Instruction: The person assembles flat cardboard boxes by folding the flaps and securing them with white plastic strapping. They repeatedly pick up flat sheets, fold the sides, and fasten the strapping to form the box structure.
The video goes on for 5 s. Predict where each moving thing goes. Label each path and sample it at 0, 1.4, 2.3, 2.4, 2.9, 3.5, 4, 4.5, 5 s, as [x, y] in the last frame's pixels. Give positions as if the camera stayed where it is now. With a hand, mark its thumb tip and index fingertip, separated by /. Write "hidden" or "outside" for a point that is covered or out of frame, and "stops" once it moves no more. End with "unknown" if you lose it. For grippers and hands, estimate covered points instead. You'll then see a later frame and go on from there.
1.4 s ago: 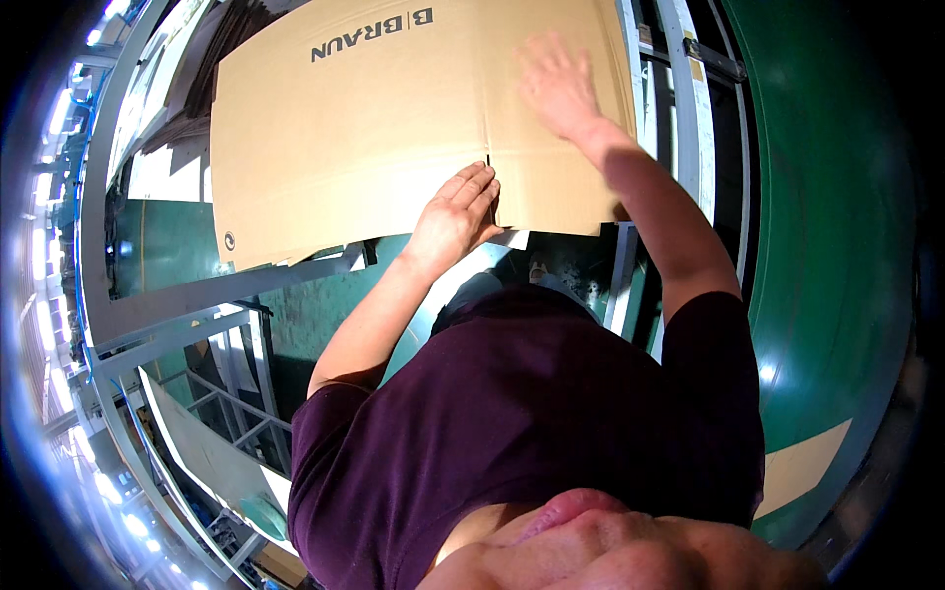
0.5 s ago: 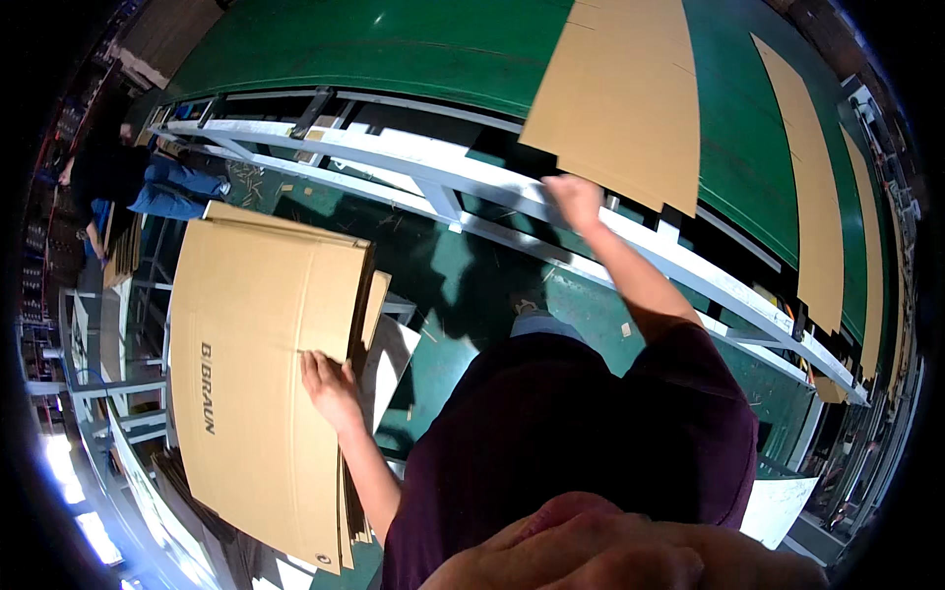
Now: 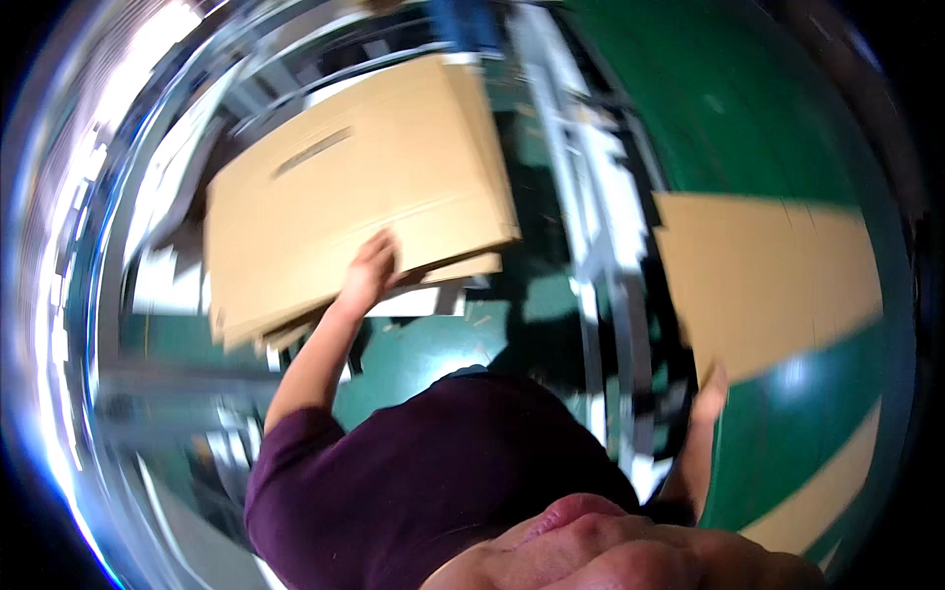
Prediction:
flat brown B|BRAUN cardboard box blank: [760, 280] [540, 92] [353, 206] [353, 206] [357, 201] [340, 214] [337, 225] [351, 232] [355, 234]
left hand: [396, 273]/[394, 245] [415, 278]/[408, 244] [372, 353]/[374, 342] [368, 322]/[363, 302] [409, 278]/[405, 258] [418, 286]/[404, 262] [363, 280]/[344, 249] [200, 258]/[205, 272] [210, 253]/[212, 274]
right hand: [710, 381]/[719, 361] [634, 144]/[635, 131] [387, 307]/[383, 312] [443, 289]/[440, 300] [532, 162]/[540, 143] [423, 270]/[421, 262] [446, 233]/[443, 207] [459, 126]/[470, 122] [455, 139]/[481, 130]

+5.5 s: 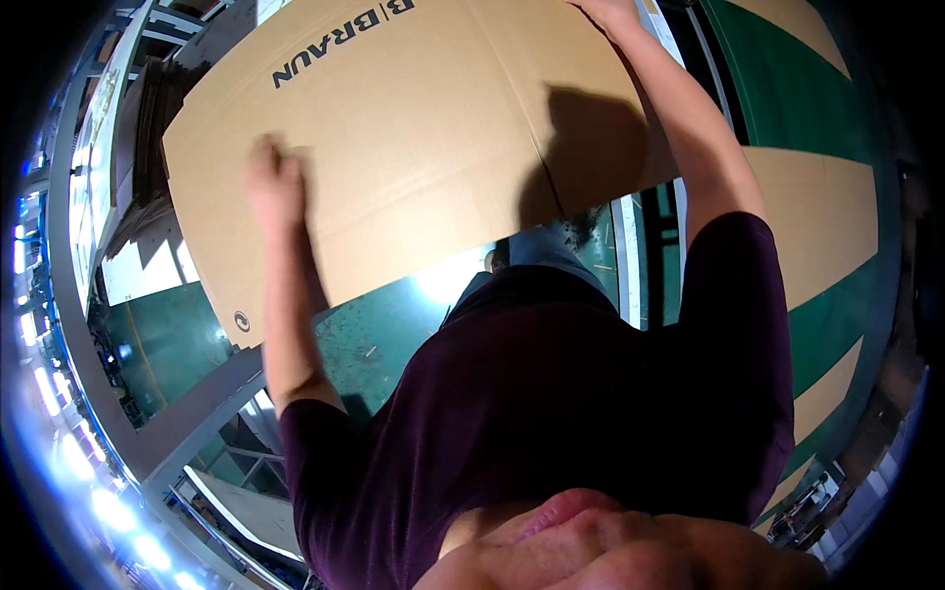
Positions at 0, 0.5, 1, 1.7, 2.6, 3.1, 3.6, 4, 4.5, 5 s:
flat brown B|BRAUN cardboard box blank: [406, 140] [465, 91] [476, 47] [476, 47] [476, 47] hidden hidden hidden hidden hidden
flat brown B|BRAUN cardboard box blank: [812, 221] [812, 221] [811, 69] [695, 14] [562, 40] [486, 94] [504, 86] [467, 91] [457, 92] [435, 87]
left hand: [297, 158]/[279, 143] [554, 214]/[556, 178] [544, 220]/[546, 183] [546, 222]/[550, 184] [577, 205]/[568, 177] [552, 288]/[556, 273] [621, 221]/[637, 192] [608, 211]/[612, 195] [609, 212]/[607, 179] [615, 209]/[613, 185]
right hand: outside [647, 14]/[647, 1] [744, 105]/[745, 98] [723, 78]/[723, 85] [643, 142]/[627, 132] [442, 257]/[430, 289] [752, 176]/[739, 164] [699, 163]/[701, 136] [633, 188]/[619, 165] outside

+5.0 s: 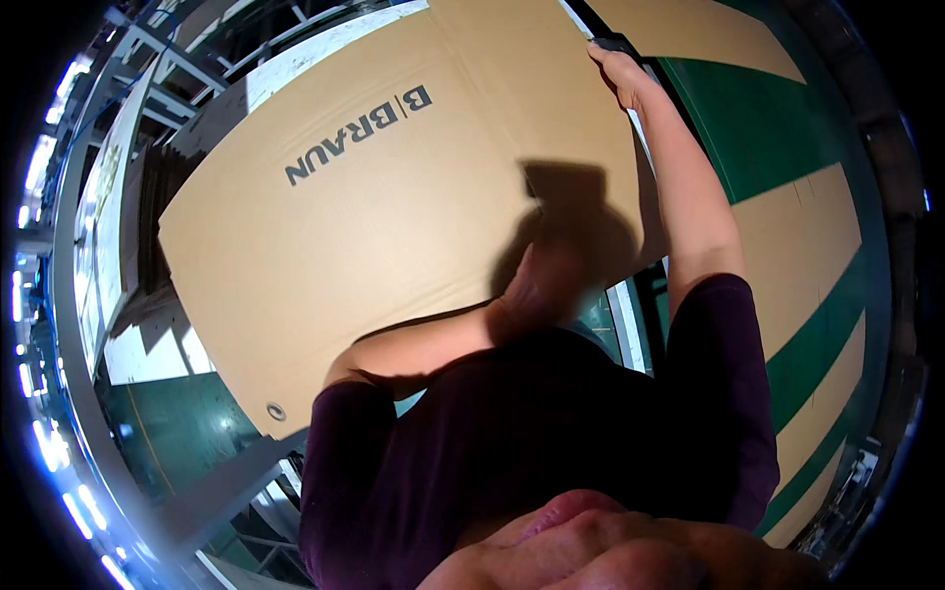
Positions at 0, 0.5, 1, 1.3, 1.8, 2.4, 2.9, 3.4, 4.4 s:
flat brown B|BRAUN cardboard box blank: [406, 199] [400, 201] [427, 184] [422, 180] [422, 180] [422, 180] [422, 180] hidden hidden
flat brown B|BRAUN cardboard box blank: [797, 251] [797, 251] [757, 162] [760, 153] [795, 157] [742, 124] [591, 200] [519, 242] [514, 215]
left hand: [577, 300]/[572, 278] [576, 294]/[573, 275] [544, 297]/[544, 274] [546, 309]/[535, 279] [552, 301]/[542, 271] [555, 302]/[551, 269] [543, 283]/[536, 256] [513, 396]/[514, 376] [578, 328]/[578, 303]
right hand: [587, 47]/[576, 64] [581, 69]/[586, 79] [726, 249]/[737, 231] [728, 245]/[730, 223] [861, 211]/[867, 219] [741, 170]/[738, 164] [489, 298]/[471, 294] [535, 406]/[496, 406] [713, 131]/[723, 122]

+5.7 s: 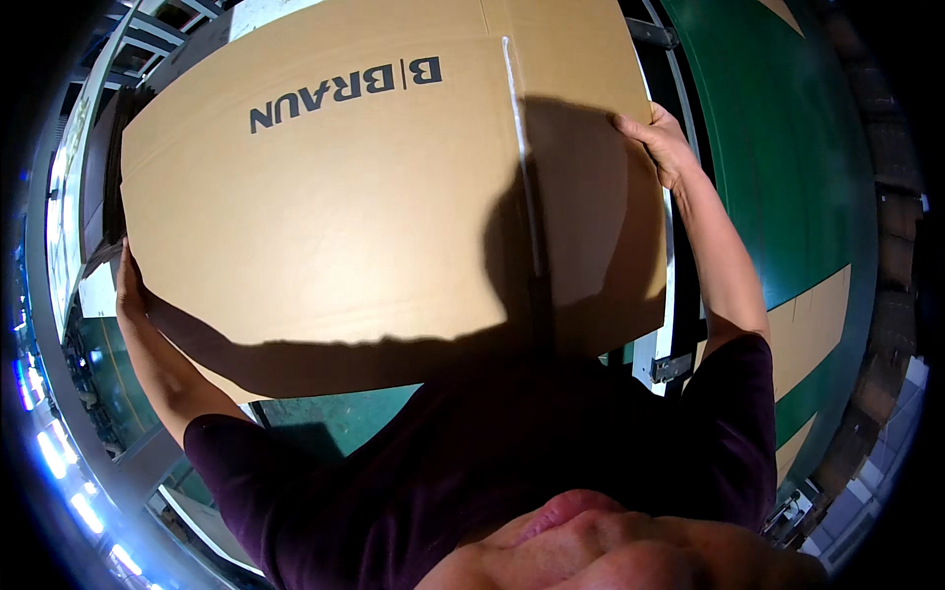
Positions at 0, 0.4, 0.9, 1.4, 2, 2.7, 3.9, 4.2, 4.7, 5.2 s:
flat brown B|BRAUN cardboard box blank: [399, 192] [399, 197] [403, 189] [408, 220] [396, 215] [416, 192] [393, 165] stops
flat brown B|BRAUN cardboard box blank: hidden hidden [789, 440] [789, 440] [789, 440] [789, 440] [856, 322] [770, 275] [783, 255] [543, 238]
left hand: [126, 241]/[146, 233] [135, 250]/[142, 277] [159, 237]/[153, 245] [530, 360]/[540, 334] [535, 325]/[542, 316] [524, 315]/[530, 309] [447, 297]/[449, 291] [474, 312]/[481, 303] [512, 323]/[516, 318] [524, 310]/[531, 293]
right hand: [613, 118]/[613, 106] [594, 115]/[603, 103] [588, 106]/[603, 94] [586, 88]/[598, 57] [557, 111]/[594, 65] [578, 267]/[583, 260] [784, 386]/[803, 384] [765, 353]/[771, 360] [747, 303]/[751, 296] [571, 323]/[582, 298]

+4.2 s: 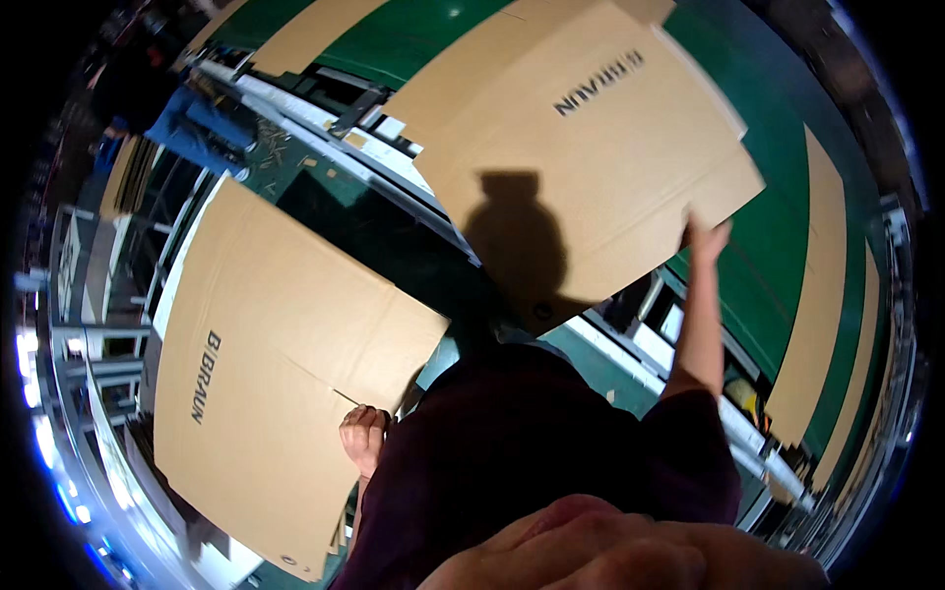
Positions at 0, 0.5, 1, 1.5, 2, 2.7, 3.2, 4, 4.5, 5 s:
flat brown B|BRAUN cardboard box blank: [583, 162] [538, 147] [303, 347] [271, 408] [285, 392] [277, 401] [287, 392] [325, 372] [300, 381] [298, 387]
left hand: [386, 421]/[381, 413] [395, 415]/[386, 412] [401, 399]/[390, 387] [423, 446]/[420, 429] [388, 425]/[375, 419] [390, 415]/[377, 414] [239, 478]/[223, 487] [210, 509]/[231, 522] [248, 452]/[230, 443] [385, 414]/[363, 404]
right hand: [690, 208]/[709, 203] [608, 202]/[610, 189] [418, 389]/[405, 368] [360, 447]/[361, 452] [486, 234]/[475, 235] [390, 386]/[378, 392] [300, 331]/[280, 284] [277, 246]/[289, 213] [269, 245]/[271, 200] [272, 248]/[273, 201]

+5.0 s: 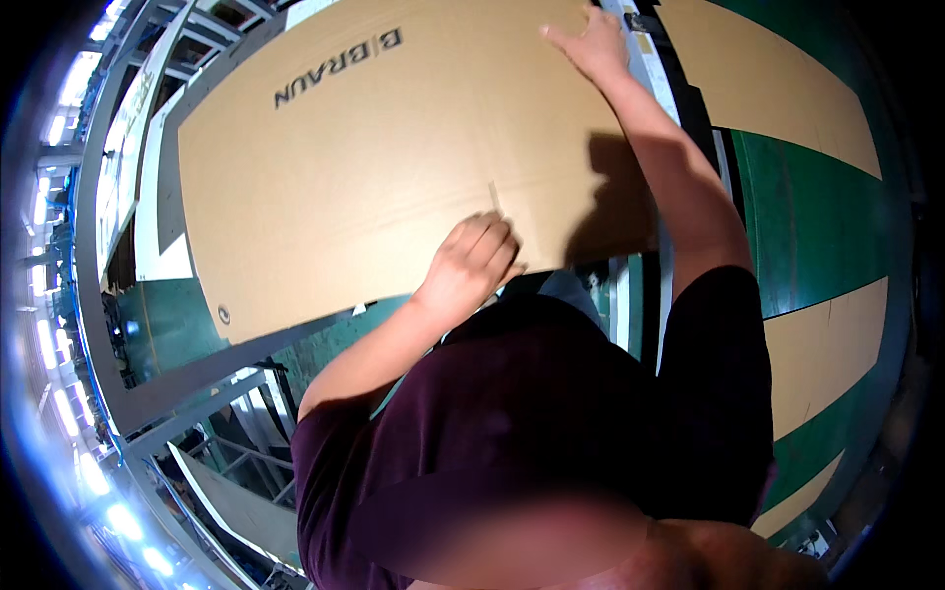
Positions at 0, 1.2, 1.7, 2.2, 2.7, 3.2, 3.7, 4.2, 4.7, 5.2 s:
flat brown B|BRAUN cardboard box blank: [413, 162] [394, 136] [394, 136] [394, 136] [394, 136] hidden hidden hidden hidden hidden
flat brown B|BRAUN cardboard box blank: [822, 351] [784, 14] [709, 69] [712, 6] [485, 142] [468, 152] [480, 145] [405, 155] [425, 147] [423, 153]
left hand: [516, 267]/[511, 239] [474, 281]/[483, 265] [478, 277]/[486, 256] [499, 272]/[502, 246] [508, 267]/[507, 254] [458, 338]/[462, 336] [530, 277]/[534, 258] [526, 282]/[517, 248] [204, 190]/[196, 202] [186, 200]/[191, 217]
right hand: [542, 36]/[579, 9] [728, 44]/[731, 43] [710, 149]/[710, 158] [739, 93]/[733, 82] [522, 270]/[514, 240] [535, 309]/[510, 302] [758, 209]/[769, 177] [555, 267]/[545, 223] [572, 25]/[584, 23] [563, 21]/[584, 19]

